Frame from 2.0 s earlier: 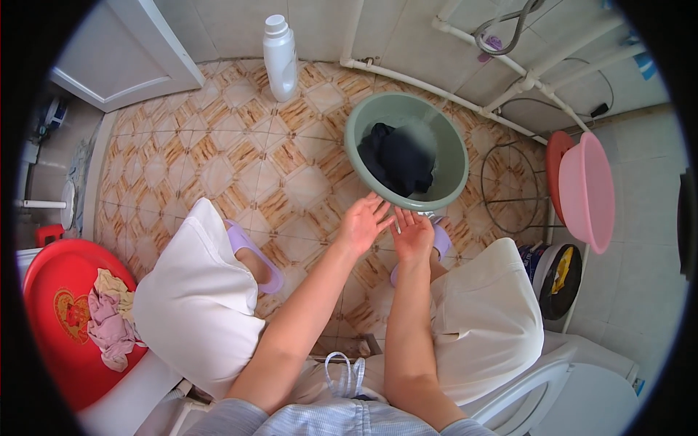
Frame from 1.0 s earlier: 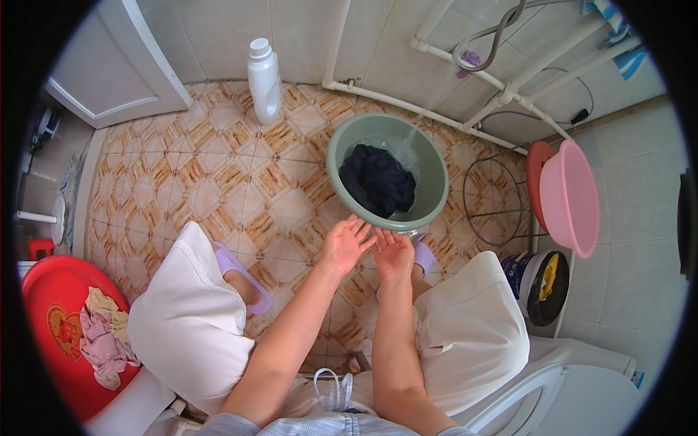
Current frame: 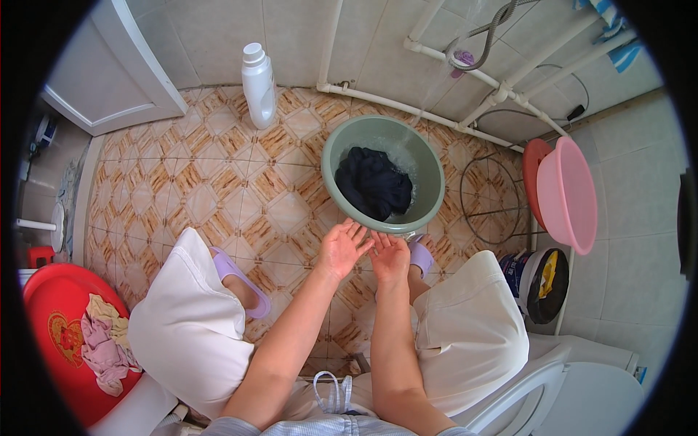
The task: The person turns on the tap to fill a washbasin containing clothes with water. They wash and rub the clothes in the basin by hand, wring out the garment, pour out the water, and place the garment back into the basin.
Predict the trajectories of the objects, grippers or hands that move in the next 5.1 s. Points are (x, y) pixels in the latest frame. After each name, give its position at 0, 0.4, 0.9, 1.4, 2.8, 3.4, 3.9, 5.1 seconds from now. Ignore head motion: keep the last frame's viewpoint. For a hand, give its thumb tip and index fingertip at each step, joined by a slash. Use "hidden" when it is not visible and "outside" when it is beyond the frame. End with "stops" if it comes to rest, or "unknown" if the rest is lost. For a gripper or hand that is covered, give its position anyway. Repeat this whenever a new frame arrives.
left hand: (347, 223)/(360, 215) (346, 223)/(360, 215) (347, 222)/(360, 213) (345, 223)/(345, 210) stops

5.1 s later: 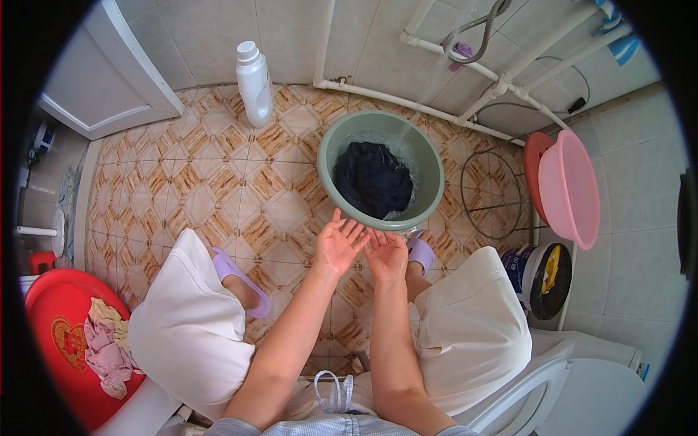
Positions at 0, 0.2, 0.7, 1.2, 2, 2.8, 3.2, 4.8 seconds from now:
left hand: (341, 220)/(341, 208) (341, 220)/(341, 208) (341, 220)/(351, 215) (346, 221)/(355, 219) (352, 220)/(361, 218) (350, 224)/(359, 222) stops
right hand: (389, 233)/(381, 226) (389, 233)/(382, 227) (386, 236)/(383, 226) (383, 240)/(383, 226) stops

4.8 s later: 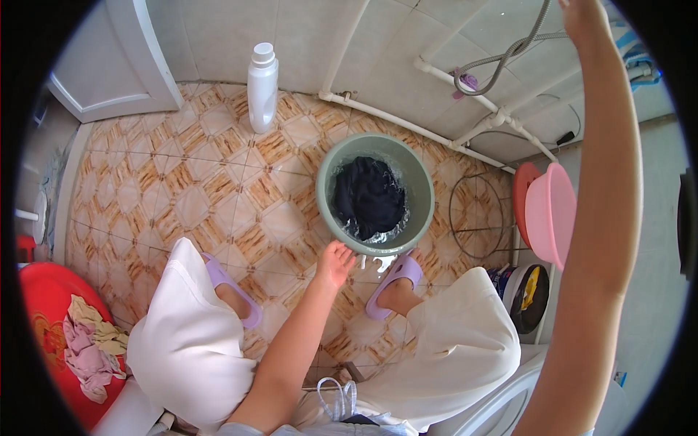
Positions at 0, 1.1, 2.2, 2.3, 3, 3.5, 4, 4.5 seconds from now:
dark navy garment: (368, 197) (307, 256) (304, 256) (303, 258) (324, 257) (313, 254) (312, 264) (372, 226)
left hand: (341, 243)/(347, 238) (259, 270)/(249, 265) (281, 237)/(292, 244) (279, 234)/(298, 242) (306, 252)/(301, 243) (312, 285)/(302, 259) (304, 267)/(297, 255) (363, 227)/(361, 195)

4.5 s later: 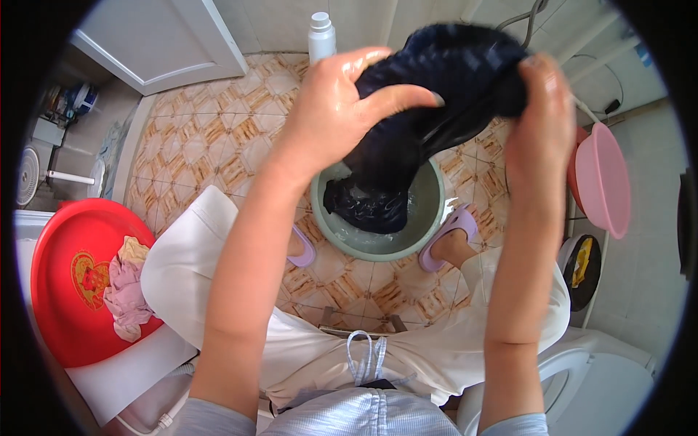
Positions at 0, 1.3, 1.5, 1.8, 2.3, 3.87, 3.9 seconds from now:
dark navy garment: (420, 114) (374, 215) (375, 212) (375, 200) (380, 196) (367, 201) (369, 201)
left hand: (408, 101)/(407, 82) (366, 186)/(356, 182) (366, 182)/(362, 178) (368, 183)/(364, 171) (422, 223)/(410, 178) (361, 222)/(366, 204) (361, 222)/(365, 206)
right hand: (527, 62)/(523, 65) (371, 188)/(389, 176) (378, 185)/(389, 169) (392, 189)/(398, 182) (425, 183)/(425, 178) (384, 215)/(393, 197) (384, 216)/(394, 197)

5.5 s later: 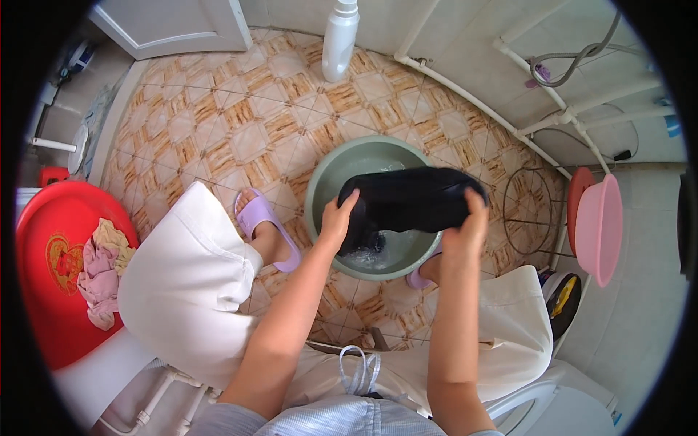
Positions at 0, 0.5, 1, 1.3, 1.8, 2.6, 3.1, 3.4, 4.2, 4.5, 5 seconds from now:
dark navy garment: (401, 202) (356, 223) (377, 218) (366, 220) (364, 213) (369, 212) (360, 208) (364, 216) (374, 210) (363, 215) (372, 222)
left hand: (358, 196)/(353, 193) (362, 252)/(360, 226) (360, 235)/(361, 216) (373, 230)/(368, 239) (360, 216)/(371, 215) (359, 211)/(362, 215) (369, 210)/(367, 186) (360, 216)/(352, 202) (333, 194)/(360, 201) (349, 214)/(361, 215) (348, 210)/(361, 212)
right hand: (466, 190)/(475, 187) (372, 224)/(386, 209) (399, 197)/(406, 197) (391, 215)/(407, 213) (382, 220)/(397, 203) (400, 208)/(409, 208) (372, 217)/(385, 198) (371, 215)/(383, 195) (339, 223)/(342, 222) (379, 211)/(390, 209) (361, 213)/(373, 206)

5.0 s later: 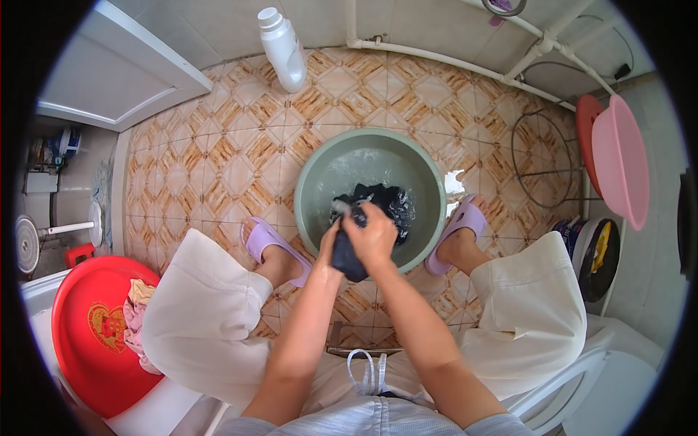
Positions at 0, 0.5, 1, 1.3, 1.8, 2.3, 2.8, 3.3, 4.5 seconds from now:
dark navy garment: (365, 221) (361, 198) (363, 210) (365, 203) (358, 211) (363, 225) (359, 212) (361, 204) (365, 220)
left hand: (341, 214)/(355, 213) (348, 221)/(329, 204) (357, 219)/(351, 198) (354, 211)/(348, 201) (316, 193)/(349, 196) (343, 212)/(357, 209) (332, 210)/(335, 198) (337, 226)/(342, 228) (339, 217)/(357, 217)
right hand: (347, 216)/(359, 206) (384, 201)/(397, 179) (377, 208)/(384, 195) (392, 195)/(407, 186) (320, 227)/(320, 226) (370, 201)/(380, 196) (400, 194)/(406, 197) (354, 224)/(363, 195) (334, 248)/(338, 233)

